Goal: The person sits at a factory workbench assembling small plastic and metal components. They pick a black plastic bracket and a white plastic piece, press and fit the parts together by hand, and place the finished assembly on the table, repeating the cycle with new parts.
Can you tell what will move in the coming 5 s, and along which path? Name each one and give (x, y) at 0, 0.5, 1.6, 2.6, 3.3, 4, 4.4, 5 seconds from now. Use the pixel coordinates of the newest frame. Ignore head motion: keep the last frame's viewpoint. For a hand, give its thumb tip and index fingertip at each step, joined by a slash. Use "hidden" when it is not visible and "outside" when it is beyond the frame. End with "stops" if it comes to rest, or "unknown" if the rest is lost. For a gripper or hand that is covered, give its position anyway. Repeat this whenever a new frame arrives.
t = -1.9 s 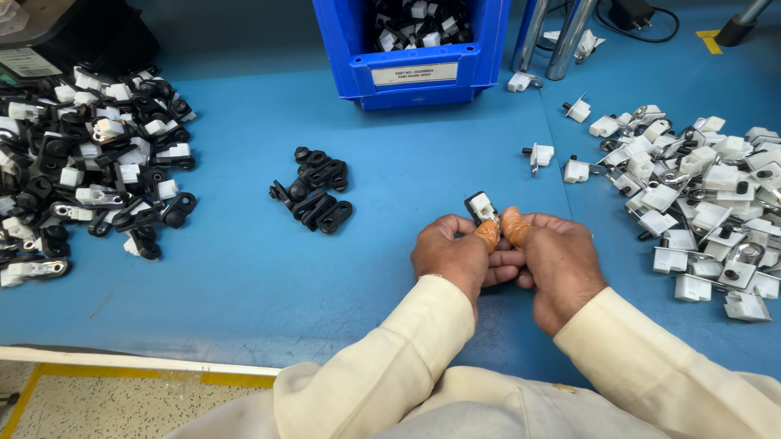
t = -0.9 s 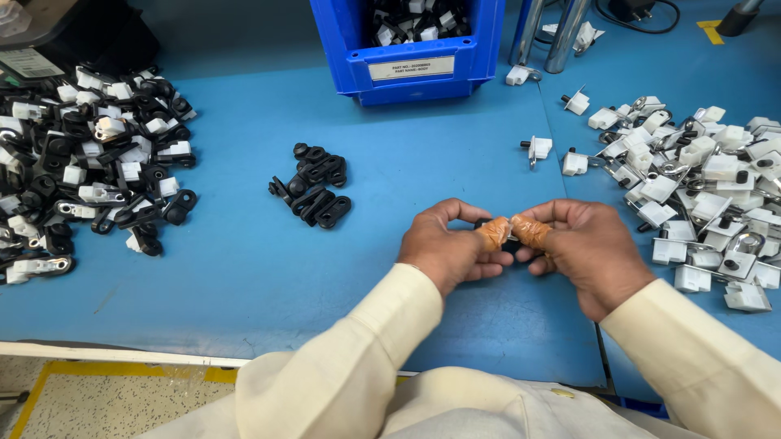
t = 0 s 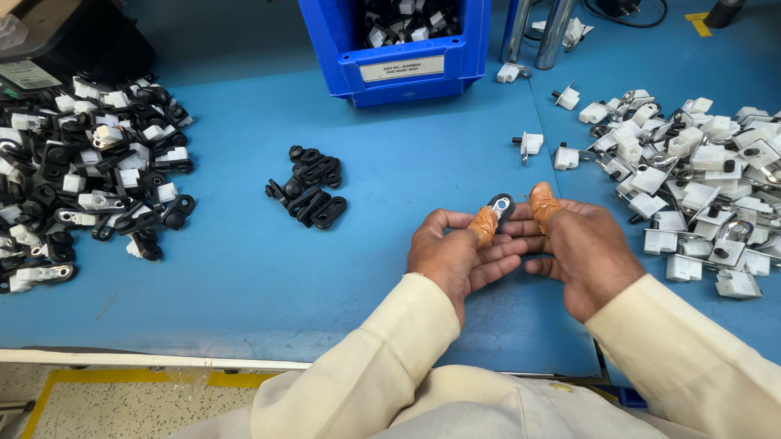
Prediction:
black oval bracket: (277, 193) (277, 193) (277, 193) (372, 190) (404, 212) (468, 199) (469, 202) (476, 200)
white switch piece with metal plate: (531, 144) (531, 144) hidden (492, 153) (487, 201) (491, 185) stops
left hand: (478, 231)/(478, 221) (485, 229)/(478, 219) (262, 191)/(249, 164) (361, 192)/(357, 175) (388, 215)/(390, 197) (459, 196)/(447, 195) (463, 198)/(450, 209) (464, 199)/(454, 212)
right hand: (539, 206)/(517, 219) (519, 214)/(509, 210) (450, 149)/(444, 150) (477, 162)/(499, 136) (472, 212)/(491, 183) (489, 201)/(496, 173) (482, 202)/(489, 174) (489, 198)/(485, 167)

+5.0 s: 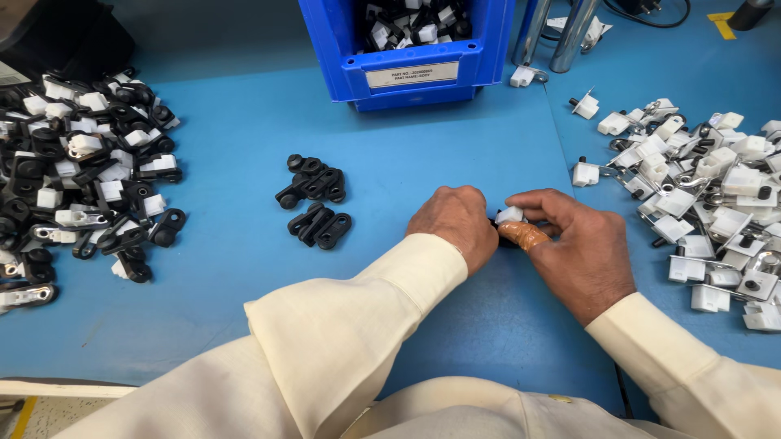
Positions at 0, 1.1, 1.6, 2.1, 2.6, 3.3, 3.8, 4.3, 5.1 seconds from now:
white switch piece with metal plate: (509, 217) (498, 211) (500, 208) (505, 206) (506, 206) (509, 208) (508, 222) (488, 230) (490, 232)
left hand: (486, 232)/(474, 244) (479, 230)/(479, 226) (493, 230)/(490, 237) (497, 231)/(492, 230) (484, 229)/(493, 218) (499, 233)/(495, 233) (502, 232)/(503, 239) (491, 238)/(489, 248) (499, 250)/(500, 253)
right hand: (514, 232)/(510, 199) (501, 223)/(504, 200) (521, 215)/(497, 191) (509, 207)/(495, 198) (513, 214)/(498, 194) (504, 213)/(505, 211) (513, 210)/(509, 214) (491, 217)/(498, 218) (521, 226)/(504, 233)

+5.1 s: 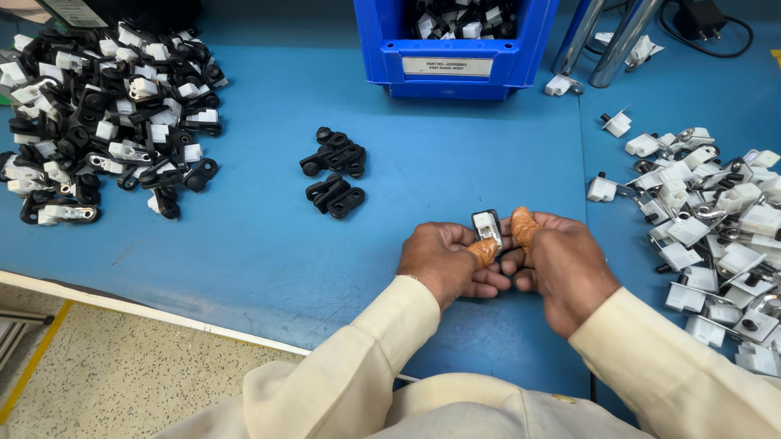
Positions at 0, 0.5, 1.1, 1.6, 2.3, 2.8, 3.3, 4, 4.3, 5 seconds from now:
black oval bracket: (488, 232) (499, 230) (503, 221) (502, 210) (497, 212) (504, 216) (523, 235) (532, 237) (535, 234) (537, 231)
white switch piece with metal plate: (487, 227) (498, 225) (500, 216) (499, 205) (497, 205) (502, 211) (519, 232) (530, 236) (536, 233) (538, 231)
left hand: (491, 245)/(493, 249) (491, 252)/(501, 248) (501, 237)/(501, 239) (504, 223)/(505, 230) (503, 230)/(507, 229) (505, 244)/(514, 232) (510, 231)/(511, 226) (524, 250)/(519, 240) (537, 247)/(524, 240) (545, 249)/(526, 233)
right hand: (517, 226)/(500, 230) (534, 242)/(516, 231) (533, 213)/(517, 231) (540, 231)/(526, 225) (530, 217)/(522, 236) (534, 223)/(528, 231) (560, 213)/(541, 232) (552, 230)/(546, 239) (585, 219)/(561, 226) (562, 229)/(551, 226)

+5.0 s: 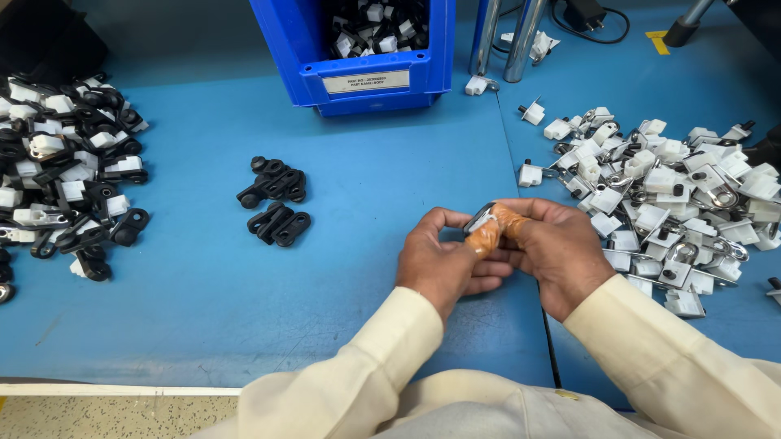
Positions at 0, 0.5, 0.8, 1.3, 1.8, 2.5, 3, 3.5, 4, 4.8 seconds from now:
black oval bracket: (481, 219) (476, 221) (454, 222) (435, 219) hidden hidden hidden hidden hidden hidden
white switch piece with metal plate: (482, 219) (475, 216) (452, 218) (434, 214) hidden hidden hidden hidden hidden hidden
black oval bracket: (262, 166) (262, 166) (262, 166) (262, 166) (262, 166) (273, 135) (413, 219) (405, 242) (429, 250) (450, 237)
white switch piece with metal plate: (530, 174) (530, 174) (530, 174) (530, 174) (529, 170) (528, 165) (478, 191) (473, 208) (490, 230) (486, 224)
left hand: (490, 235)/(472, 223) (469, 233)/(462, 216) (450, 234)/(438, 224) (413, 239)/(409, 206) (237, 170)/(226, 155) (274, 151)/(253, 134) (402, 227)/(403, 200) (406, 241)/(396, 212) (420, 245)/(414, 234) (429, 241)/(428, 219)
right hand: (502, 213)/(493, 213) (502, 205)/(487, 205) (472, 215)/(468, 209) (454, 198)/(444, 199) (432, 170)/(423, 166) (520, 175)/(529, 153) (489, 208)/(470, 172) (468, 219)/(467, 190) (490, 247)/(492, 217) (484, 242)/(489, 206)

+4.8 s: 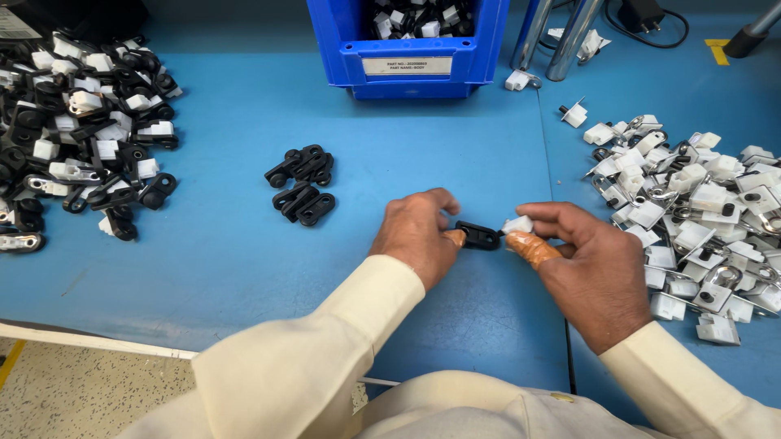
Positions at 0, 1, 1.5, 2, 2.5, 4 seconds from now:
black oval bracket: (477, 237) (483, 236) (479, 237) (468, 235) (464, 224) (469, 229)
white switch piece with metal plate: (517, 227) (491, 215) (486, 217) (476, 226) (475, 212) (477, 216)
left hand: (455, 238)/(456, 215) (470, 236)/(457, 235) (453, 236)/(455, 236) (453, 225)/(459, 238) (455, 225)/(451, 227) (465, 242)/(454, 247)
right hand: (514, 245)/(522, 209) (495, 226)/(490, 203) (490, 229)/(487, 205) (483, 237)/(474, 216) (467, 224)/(476, 205) (488, 229)/(473, 203)

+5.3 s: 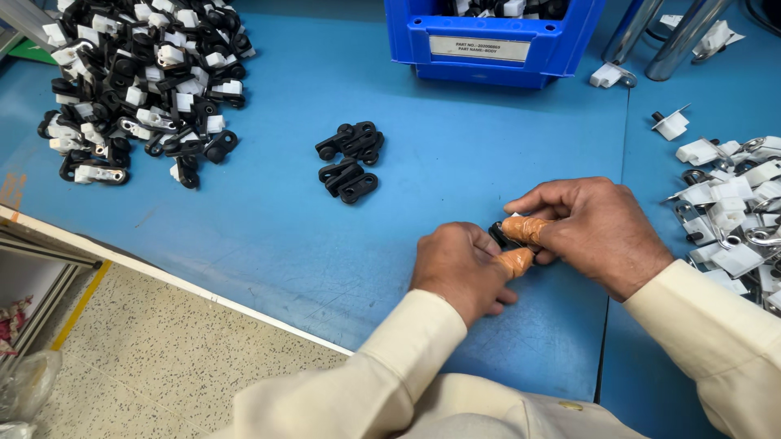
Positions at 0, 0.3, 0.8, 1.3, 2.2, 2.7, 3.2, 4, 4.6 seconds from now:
black oval bracket: (505, 239) (510, 241) (504, 248) (499, 247) (481, 235) (490, 241) (487, 246) (486, 244) (496, 237)
white switch piece with metal plate: (514, 221) (511, 224) (506, 227) (506, 232) (481, 224) (489, 233) (486, 239) (485, 237) (492, 230)
left hand: (520, 254)/(501, 262) (507, 239)/(497, 251) (484, 239)/(493, 239) (490, 260)/(490, 265) (479, 254)/(479, 245) (492, 258)/(487, 257) (481, 263)/(480, 268) (479, 261)/(480, 257) (490, 253)/(487, 252)
right hand: (517, 226)/(511, 212) (523, 227)/(507, 212) (515, 235)/(505, 212) (504, 228)/(502, 231) (506, 231)/(500, 236) (511, 237)/(507, 249) (504, 230)/(504, 241) (528, 260)/(505, 242) (531, 241)/(513, 243)

